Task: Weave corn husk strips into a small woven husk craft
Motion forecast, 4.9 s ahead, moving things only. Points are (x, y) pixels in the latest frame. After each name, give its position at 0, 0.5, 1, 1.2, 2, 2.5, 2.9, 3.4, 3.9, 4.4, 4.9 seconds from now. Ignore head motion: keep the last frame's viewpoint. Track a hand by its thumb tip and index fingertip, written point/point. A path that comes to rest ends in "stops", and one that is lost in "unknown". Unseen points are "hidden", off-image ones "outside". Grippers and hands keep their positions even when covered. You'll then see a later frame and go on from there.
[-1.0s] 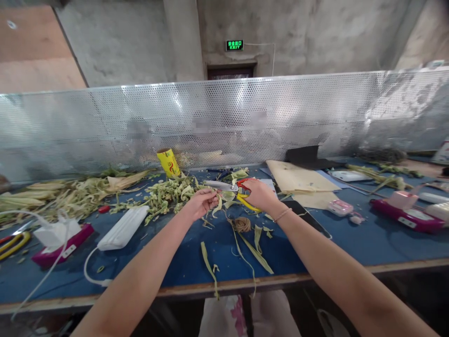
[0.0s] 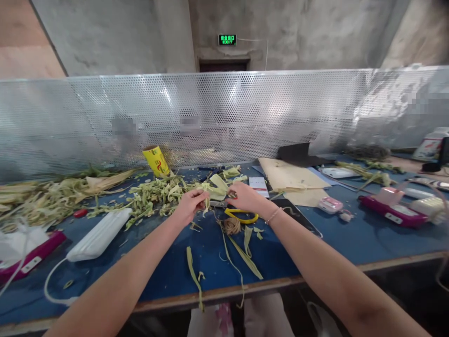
small woven corn husk piece: (206, 196) (215, 201) (215, 204) (215, 207) (209, 195) (193, 185) (190, 183) (180, 184) hidden hidden hidden
left hand: (212, 194)/(207, 199) (221, 201)/(218, 206) (222, 200)/(220, 203) (222, 203)/(221, 203) (215, 195)/(210, 196) (201, 186)/(197, 187) (196, 185)/(193, 187) (186, 184)/(185, 185) unknown
right hand: (227, 200)/(229, 196) (220, 193)/(217, 194) (225, 193)/(219, 193) (227, 193)/(218, 192) (211, 210)/(217, 214) (217, 218)/(219, 223) (222, 209)/(223, 214) (228, 198)/(224, 191) (225, 199)/(221, 199) (237, 198)/(231, 195) (231, 200)/(220, 199)

